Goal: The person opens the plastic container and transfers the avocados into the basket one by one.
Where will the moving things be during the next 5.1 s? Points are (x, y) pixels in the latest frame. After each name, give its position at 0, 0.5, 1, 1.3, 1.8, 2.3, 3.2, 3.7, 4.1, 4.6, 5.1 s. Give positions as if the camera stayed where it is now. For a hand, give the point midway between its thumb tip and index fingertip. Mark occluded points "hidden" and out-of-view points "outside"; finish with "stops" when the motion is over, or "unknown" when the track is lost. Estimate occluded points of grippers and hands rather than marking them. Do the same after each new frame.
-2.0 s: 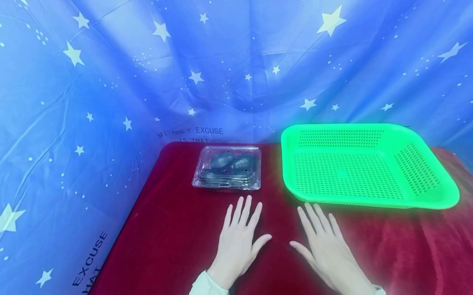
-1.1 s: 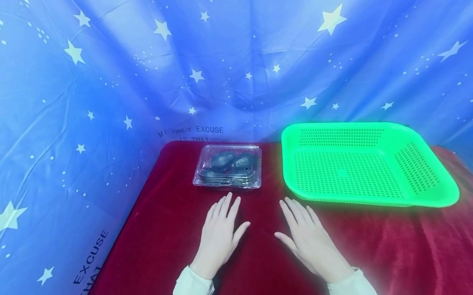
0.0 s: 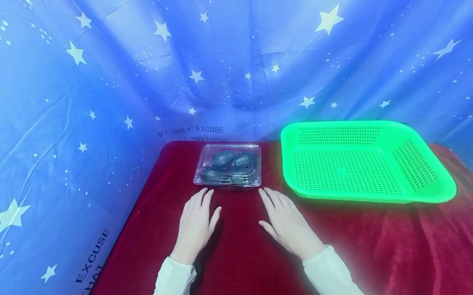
left hand: (221, 200) (210, 192) (205, 188) (204, 185) (202, 182) (205, 180) (206, 179) stops
right hand: (267, 208) (261, 201) (259, 195) (258, 192) (254, 186) (253, 182) (254, 179) stops

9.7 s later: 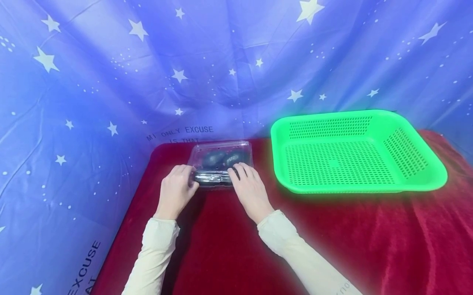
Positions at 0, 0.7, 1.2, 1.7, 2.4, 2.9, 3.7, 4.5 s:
left hand: (198, 176) (196, 176) (195, 174) (195, 171) (192, 160) (191, 156) (187, 149) (185, 140)
right hand: (242, 180) (242, 179) (241, 175) (243, 168) (245, 158) (246, 148) (249, 141) (250, 132)

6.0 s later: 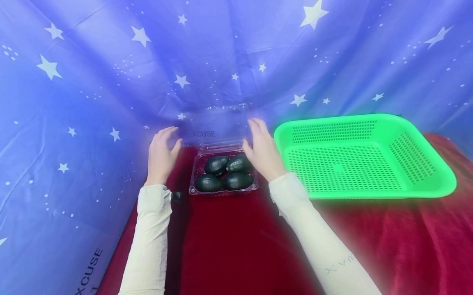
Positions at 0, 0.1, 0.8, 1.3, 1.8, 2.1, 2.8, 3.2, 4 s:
left hand: (185, 134) (185, 136) (190, 153) (189, 166) (192, 172) (196, 175) stops
right hand: (252, 129) (251, 132) (245, 144) (241, 164) (240, 174) (239, 177) (236, 180) (234, 180) (233, 176)

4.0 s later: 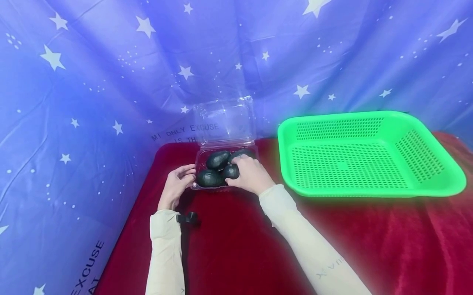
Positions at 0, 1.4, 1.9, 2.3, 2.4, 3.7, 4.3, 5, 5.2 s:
dark green avocado: (236, 171) (253, 162) (270, 157) (283, 154) (286, 154) (305, 164) (308, 173) stops
right hand: (235, 172) (256, 159) (270, 155) (284, 153) (286, 152) (308, 162) (310, 175) (307, 166) (305, 158)

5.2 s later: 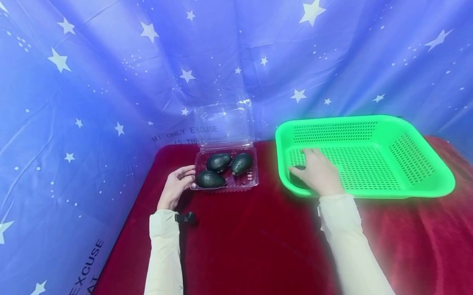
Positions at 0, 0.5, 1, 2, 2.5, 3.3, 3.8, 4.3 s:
dark green avocado: (241, 164) (241, 164) (241, 164) (240, 164) (240, 165) (238, 170) (233, 167) (231, 164)
right hand: (302, 160) (280, 153) (256, 160) (245, 164) (245, 166) (240, 170) (236, 167) (234, 162)

